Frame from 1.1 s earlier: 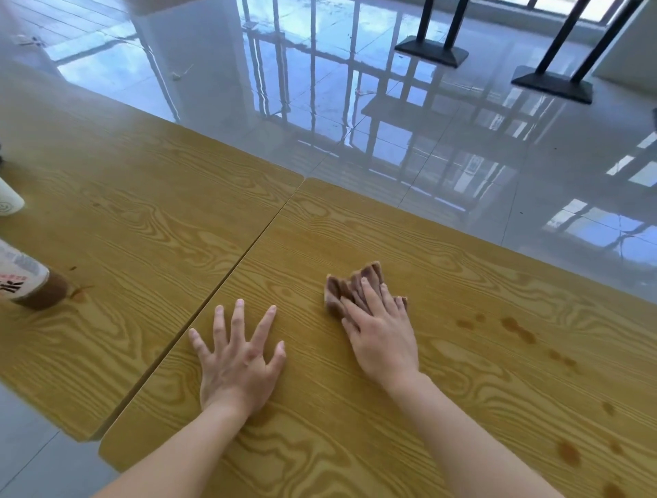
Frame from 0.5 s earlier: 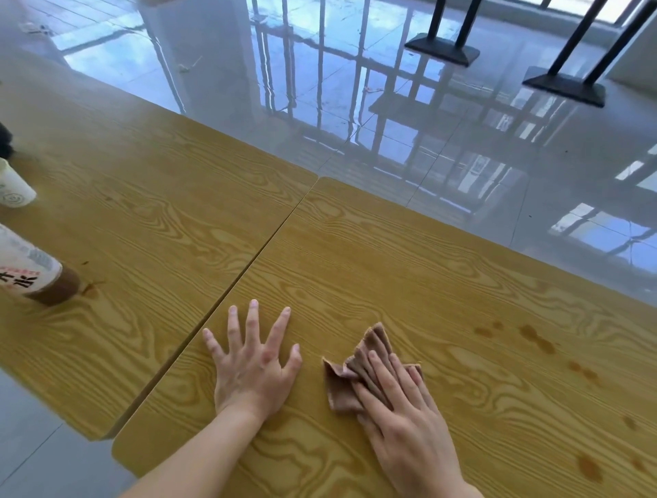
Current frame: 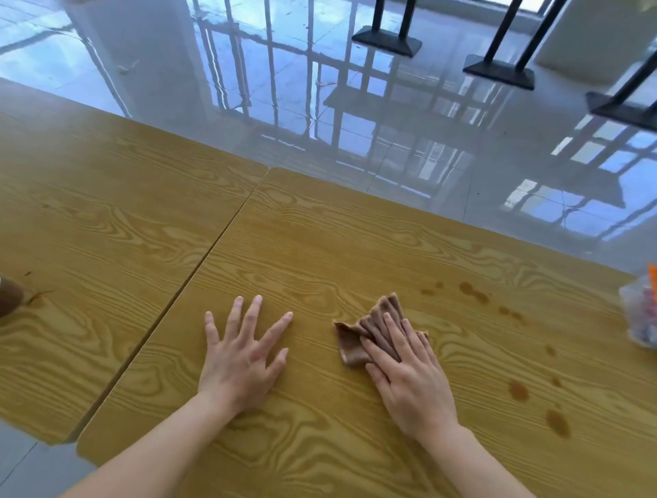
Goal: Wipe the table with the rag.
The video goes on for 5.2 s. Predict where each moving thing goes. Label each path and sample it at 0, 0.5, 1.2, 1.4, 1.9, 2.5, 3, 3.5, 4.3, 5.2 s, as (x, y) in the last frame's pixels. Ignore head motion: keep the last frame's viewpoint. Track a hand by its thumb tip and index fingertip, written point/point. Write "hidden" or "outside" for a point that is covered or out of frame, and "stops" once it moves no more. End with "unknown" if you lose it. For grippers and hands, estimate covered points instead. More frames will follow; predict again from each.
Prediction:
brown rag: (379, 333) (485, 386) (464, 440) (533, 411) (552, 392) (520, 425) (508, 411) (506, 398) (492, 316) (478, 284)
left hand: (286, 348)/(286, 311) (388, 356)/(383, 315) (390, 359)/(386, 317) (389, 358)/(386, 318) stops
right hand: (372, 364)/(369, 334) (472, 414)/(474, 383) (461, 491)/(456, 450) (510, 439)/(514, 408) (528, 411)/(529, 384) (511, 464)/(505, 424) (504, 450)/(495, 413) (505, 434)/(493, 400) (495, 340)/(479, 320) (476, 302)/(464, 282)

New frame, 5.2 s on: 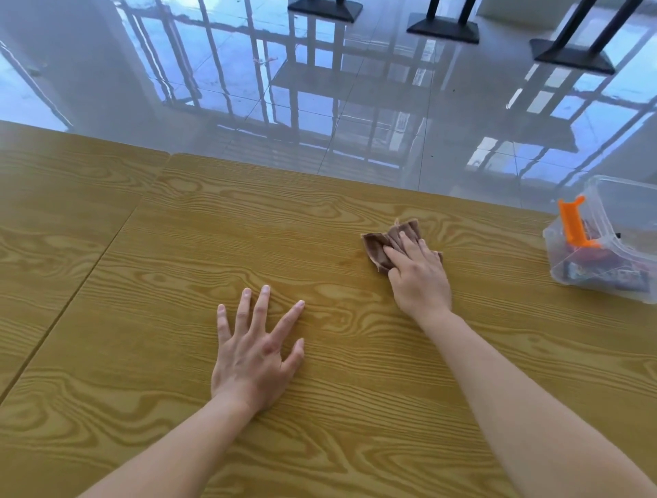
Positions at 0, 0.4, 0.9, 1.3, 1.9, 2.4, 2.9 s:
brown rag: (397, 247) (401, 250) (375, 237) (437, 276) (371, 288) (250, 313) (214, 289)
left hand: (301, 340)/(298, 300) (301, 340)/(298, 299) (298, 337)/(292, 301) (297, 338)/(288, 302) (246, 340)/(250, 308) (197, 339)/(194, 302) (188, 336)/(175, 290)
right hand: (397, 267)/(385, 248) (393, 266)/(386, 245) (364, 256)/(357, 236) (438, 301)/(430, 278) (378, 315)/(366, 292) (260, 343)/(245, 324) (223, 315)/(200, 289)

